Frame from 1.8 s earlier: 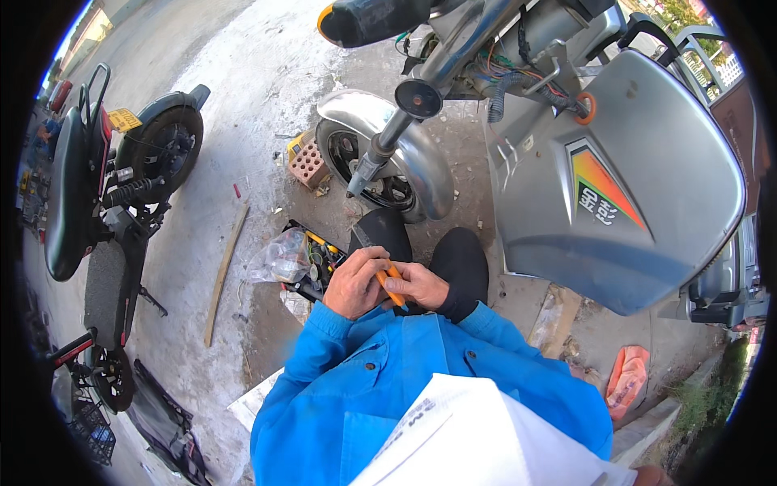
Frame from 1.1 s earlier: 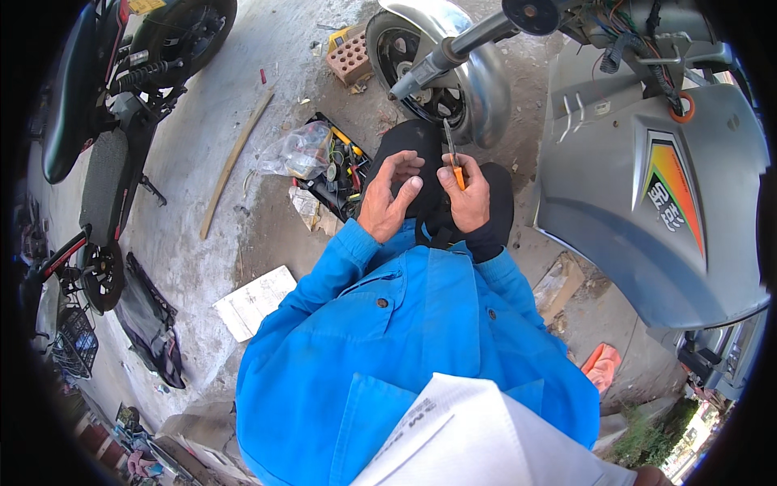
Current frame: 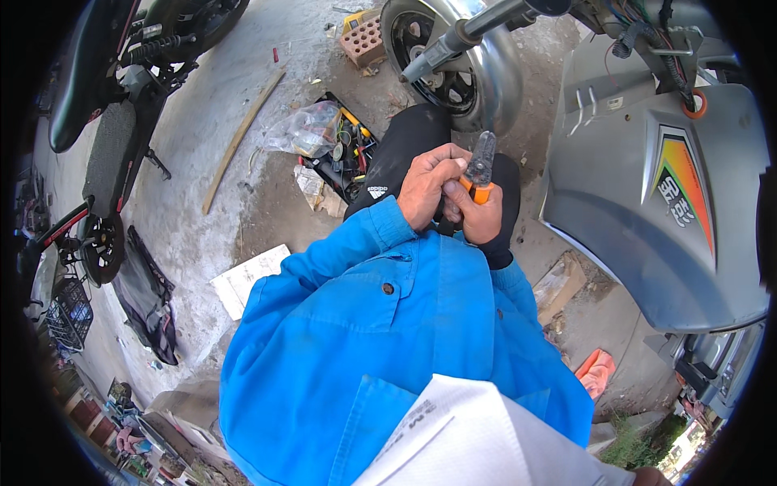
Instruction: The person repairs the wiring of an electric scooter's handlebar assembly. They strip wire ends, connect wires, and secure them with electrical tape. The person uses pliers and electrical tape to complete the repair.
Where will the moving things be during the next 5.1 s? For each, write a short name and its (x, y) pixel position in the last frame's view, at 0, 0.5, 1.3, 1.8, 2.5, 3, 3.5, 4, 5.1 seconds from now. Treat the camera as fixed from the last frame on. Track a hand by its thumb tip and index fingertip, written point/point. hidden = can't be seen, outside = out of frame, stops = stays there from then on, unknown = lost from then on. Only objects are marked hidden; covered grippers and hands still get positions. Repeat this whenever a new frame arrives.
orange-handled wire stripper pliers: (480, 171) (503, 170) (585, 151) (596, 115) (614, 120) (606, 95) (598, 62) (602, 62) (595, 63)
left hand: (459, 160)/(472, 166) (482, 164)/(489, 164) (552, 94)/(543, 76) (590, 49)/(590, 54) (587, 37)/(589, 40) (595, 40)/(592, 33) (578, 32)/(574, 31) (579, 45)/(573, 43) (587, 23)/(583, 2)
right hand: (447, 183)/(446, 189) (468, 182)/(468, 186) (560, 163)/(562, 131) (577, 122)/(578, 108) (592, 124)/(597, 108) (585, 108)/(589, 90) (579, 68)/(571, 57) (583, 71)/(571, 73) (579, 73)/(566, 80)

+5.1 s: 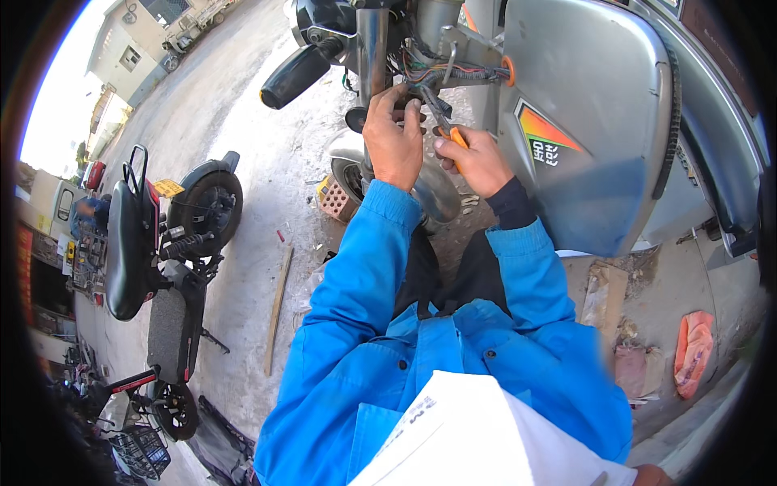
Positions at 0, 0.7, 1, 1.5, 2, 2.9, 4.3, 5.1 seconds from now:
orange-handled wire stripper pliers: (444, 122) (428, 112) (427, 111) (485, 103) (448, 188) hidden hidden hidden
left hand: (416, 104)/(405, 92) (406, 113)/(395, 102) (399, 123)/(388, 110) (434, 116)/(408, 108) (456, 209)/(425, 175) (354, 257)/(339, 247) (419, 83)/(422, 60) (406, 79)/(405, 74)
right hand: (436, 141)/(440, 150) (416, 128)/(417, 141) (414, 134)/(414, 137) (463, 118)/(467, 99) (436, 199)/(441, 184) (472, 168)/(476, 150) (473, 68)/(466, 57) (461, 71)/(464, 63)

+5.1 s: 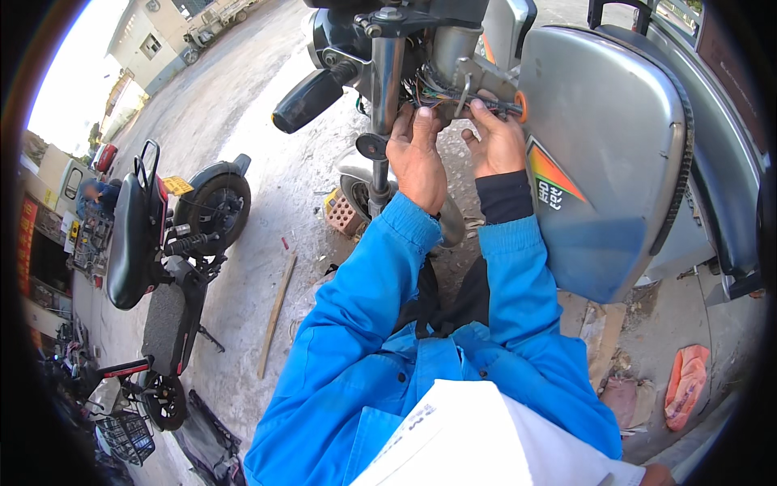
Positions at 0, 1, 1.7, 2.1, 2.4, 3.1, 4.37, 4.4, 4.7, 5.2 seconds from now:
left hand: (419, 107)/(419, 100) (424, 87)/(432, 91) (427, 82)/(427, 85) (422, 87)/(416, 89) (416, 87)/(415, 90) (413, 87)/(414, 86) (414, 102)/(421, 93) (414, 100)/(419, 91) (410, 94)/(417, 85) (414, 112)/(408, 89)
right hand: (475, 101)/(479, 92) (476, 100)/(479, 99) (475, 102)/(475, 103) (477, 118)/(477, 112) (470, 158)/(476, 140) (463, 189)/(475, 156) (424, 101)/(424, 83) (425, 99)/(423, 82) (425, 97)/(419, 82) (426, 138)/(430, 100)

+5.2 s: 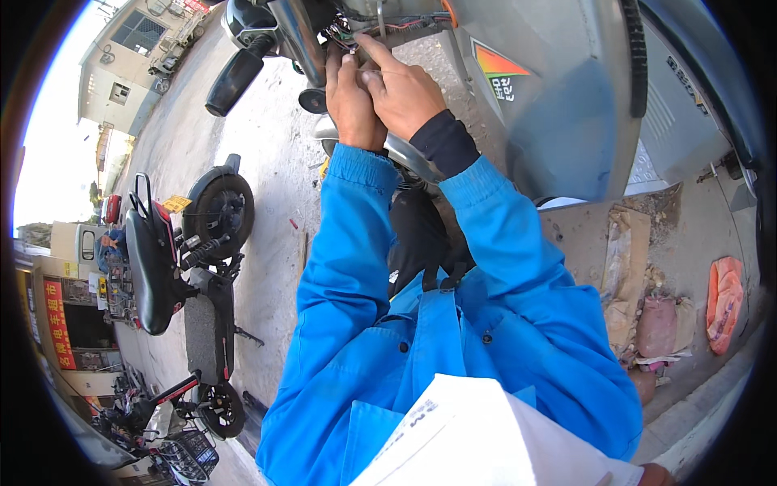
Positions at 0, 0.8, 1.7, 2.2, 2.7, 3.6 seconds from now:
multicolored scooter wire bundle: (364, 29) hidden (389, 30) (390, 34) (397, 34) (400, 29)
left hand: (349, 56)/(342, 39) (348, 56)/(344, 32) (355, 50)/(357, 38) (358, 56)/(368, 35) (381, 39)/(384, 30) (378, 41)/(382, 30)
right hand: (368, 76)/(362, 40) (415, 168)/(409, 148) (536, 180)/(564, 158) (597, 135)/(663, 118) (594, 168)/(655, 164) (415, 27)/(416, 29)

